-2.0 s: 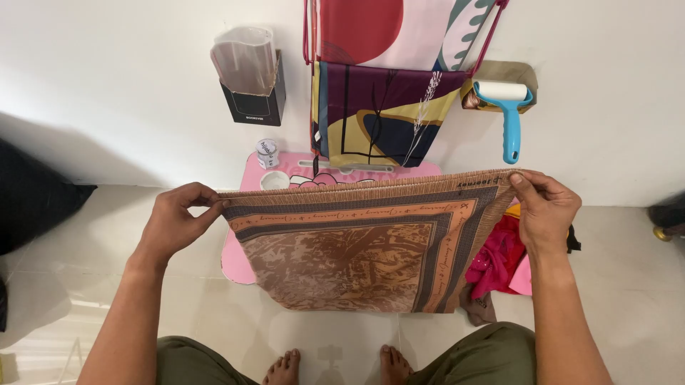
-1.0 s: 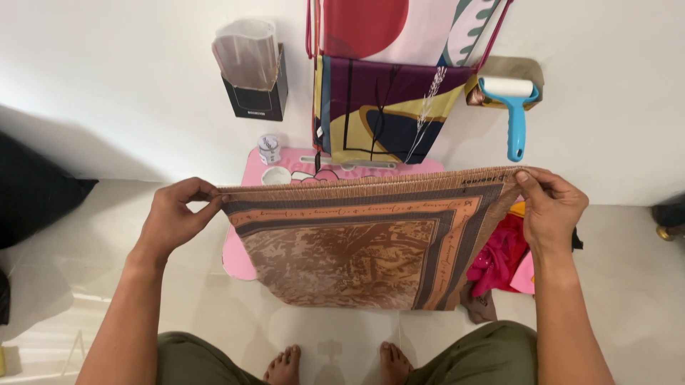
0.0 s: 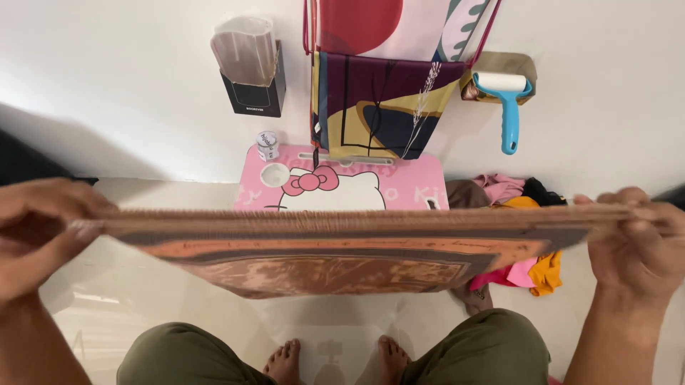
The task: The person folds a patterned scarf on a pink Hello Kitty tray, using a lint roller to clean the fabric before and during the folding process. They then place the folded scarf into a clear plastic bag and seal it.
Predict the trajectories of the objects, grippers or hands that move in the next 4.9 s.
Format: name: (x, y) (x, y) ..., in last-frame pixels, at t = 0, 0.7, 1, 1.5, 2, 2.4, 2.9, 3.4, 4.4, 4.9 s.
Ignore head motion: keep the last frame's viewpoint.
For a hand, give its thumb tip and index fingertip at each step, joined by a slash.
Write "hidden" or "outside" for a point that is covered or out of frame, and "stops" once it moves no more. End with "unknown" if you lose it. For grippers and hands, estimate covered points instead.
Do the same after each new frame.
brown and orange patterned scarf: (348, 259) (338, 305) (338, 286) (339, 263) (335, 233) (335, 200) (340, 218) (339, 222) (340, 219) (341, 226)
left hand: (89, 236)/(79, 229) (137, 292)/(139, 284) (135, 279)/(132, 270) (124, 250)/(123, 207) (186, 169)/(190, 166) (210, 123)/(210, 118) (233, 167)/(233, 161) (257, 217)/(257, 212) (228, 259)/(233, 253) (238, 272)/(237, 271)
right hand: (634, 225)/(638, 217) (560, 257)/(572, 227) (562, 251)/(558, 228) (591, 241)/(595, 234) (505, 175)/(501, 173) (470, 131)/(480, 127) (457, 171)/(461, 168) (423, 218)/(418, 211) (455, 248)/(453, 241) (448, 265)/(446, 260)

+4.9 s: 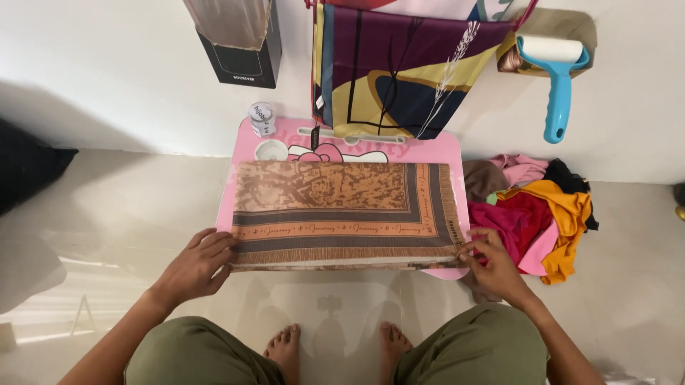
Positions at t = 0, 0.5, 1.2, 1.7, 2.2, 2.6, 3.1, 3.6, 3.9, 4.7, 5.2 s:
brown and orange patterned scarf: (345, 214) (343, 212) (342, 210) (343, 216) (343, 219) (345, 224) (348, 230) (351, 210) (347, 257) (346, 184) (347, 199)
left hand: (230, 264)/(228, 263) (228, 260)/(229, 262) (228, 262)/(225, 255) (238, 267)/(250, 255) (230, 266)/(245, 257) (194, 229)/(202, 212) (191, 175)/(201, 168) (169, 191)/(186, 181) (191, 193)/(203, 185) (208, 217)/(216, 210) (245, 261)/(250, 238)
right hand: (461, 258)/(459, 253) (457, 258)/(455, 257) (454, 262)/(451, 257) (430, 271)/(428, 251) (446, 270)/(441, 263) (499, 224)/(493, 210) (505, 201)/(503, 191) (529, 210)/(523, 198) (502, 205)/(496, 195) (470, 231)/(466, 227) (446, 245)/(448, 227)

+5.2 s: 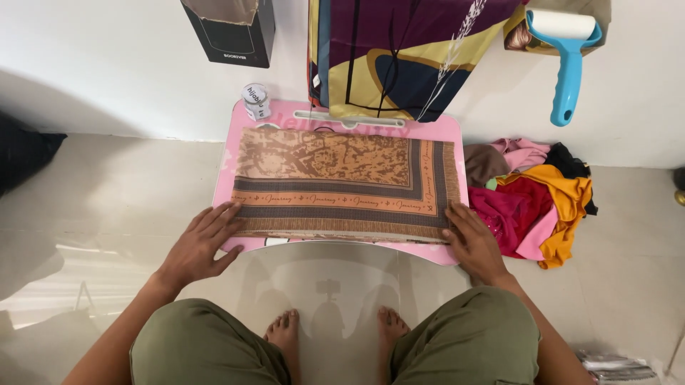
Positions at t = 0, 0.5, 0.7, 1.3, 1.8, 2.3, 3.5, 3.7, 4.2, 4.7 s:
blue lint roller: (569, 51) (569, 51) (569, 51) (569, 51) (617, 6) (292, 192) (280, 195) (253, 153) (316, 154) (476, 179)
left hand: (241, 245)/(247, 222) (244, 256)/(247, 223) (243, 263)/(241, 226) (244, 262)/(241, 224) (241, 256)/(241, 225) (239, 257)/(238, 233) (253, 257)/(250, 230) (254, 257)/(249, 231) (254, 240)/(250, 226) (246, 237)/(245, 220)
right hand: (443, 231)/(445, 212) (446, 230)/(450, 205) (444, 231)/(448, 205) (503, 175)/(512, 169) (587, 55)/(614, 31) (312, 201)/(306, 184) (289, 211)/(287, 193) (262, 170)/(261, 151) (340, 157)/(330, 147) (501, 195)/(499, 178)

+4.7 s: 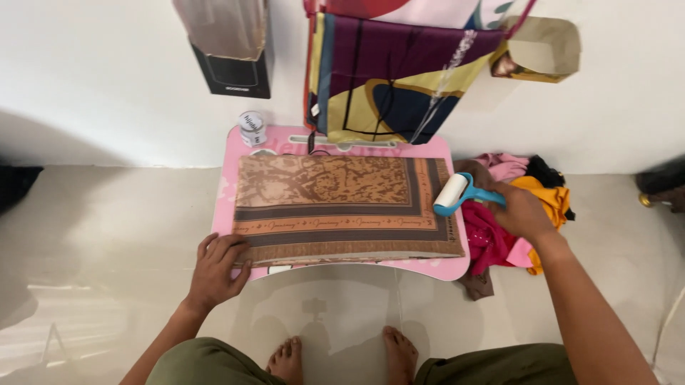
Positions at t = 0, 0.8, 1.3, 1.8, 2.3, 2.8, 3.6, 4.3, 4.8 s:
blue lint roller: (469, 192) (424, 161) (388, 195) (356, 238) (334, 172) (298, 167) (256, 172) (388, 215) (454, 228)
left hand: (252, 262)/(250, 246) (251, 261)/(247, 246) (251, 260)/(247, 244) (247, 263)/(243, 247) (252, 264)/(247, 248) (253, 261)/(248, 245) (243, 263)/(240, 257) (241, 273)/(239, 263) (264, 278)/(257, 241)
right hand: (492, 207)/(488, 191) (428, 174)/(434, 163) (394, 214)/(394, 200) (363, 259)/(366, 246) (334, 184)/(341, 181) (292, 178)/(303, 176) (266, 186)/(264, 170) (405, 223)/(399, 209) (465, 248)/(470, 232)

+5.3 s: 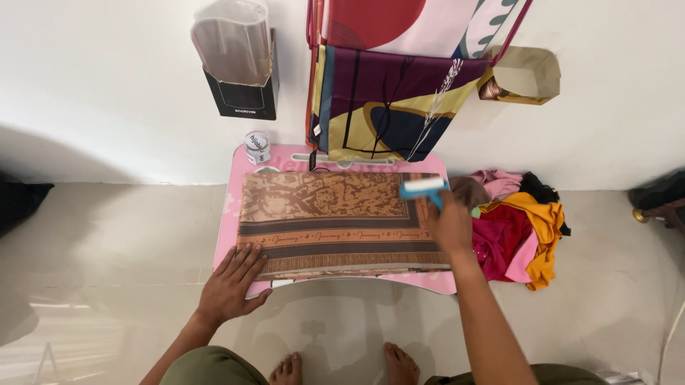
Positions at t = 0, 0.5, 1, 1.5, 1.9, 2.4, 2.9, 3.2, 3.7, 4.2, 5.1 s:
blue lint roller: (429, 191) (386, 179) (348, 214) (310, 238) (284, 188) (250, 193) (310, 236) (438, 236) (462, 233) (565, 85) (554, 105)
left hand: (271, 287)/(264, 254) (271, 287)/(264, 253) (270, 286)/(266, 256) (272, 285)/(266, 256) (269, 289)/(262, 261) (260, 296)/(251, 274) (256, 291)/(245, 272) (254, 289)/(245, 270) (249, 289)/(239, 269) (252, 288)/(240, 266) (258, 294)/(243, 255)
right hand: (437, 208)/(438, 195) (392, 195)/(394, 185) (352, 228)/(356, 223) (318, 257)/(323, 248) (291, 200)/(297, 196) (257, 210)/(262, 201) (330, 237)/(321, 225) (460, 240)/(450, 223) (478, 247)/(472, 230) (548, 113)/(566, 100) (479, 183)/(499, 165)

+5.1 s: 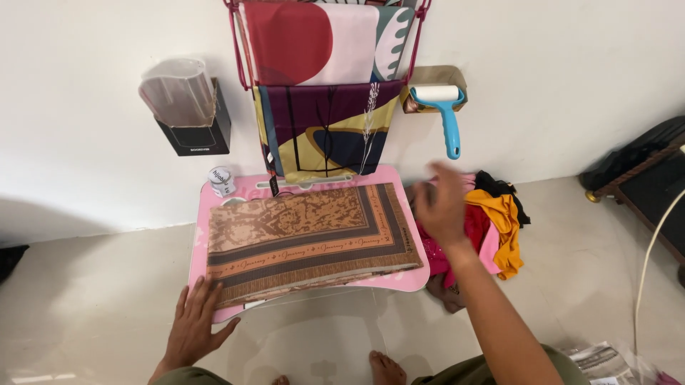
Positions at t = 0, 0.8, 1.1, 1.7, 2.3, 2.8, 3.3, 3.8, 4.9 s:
brown and orange patterned scarf: (310, 242) (311, 249) (311, 252) (312, 243) (316, 243) (341, 231) (325, 257) (320, 243) (334, 275)
left hand: (237, 321)/(218, 283) (224, 323)/(228, 297) (218, 324)/(227, 299) (198, 295)/(204, 290) (146, 231)/(157, 226) (238, 222)/(244, 210) (140, 238)/(149, 228) (209, 237)/(220, 229) (321, 263)/(330, 238)
right hand: (418, 184)/(430, 166) (393, 286)/(395, 256) (399, 286)/(394, 259) (419, 261)/(409, 255) (455, 202)/(446, 192) (437, 188)/(425, 180) (481, 198)/(474, 189) (415, 202)/(411, 191) (339, 248)/(334, 244)

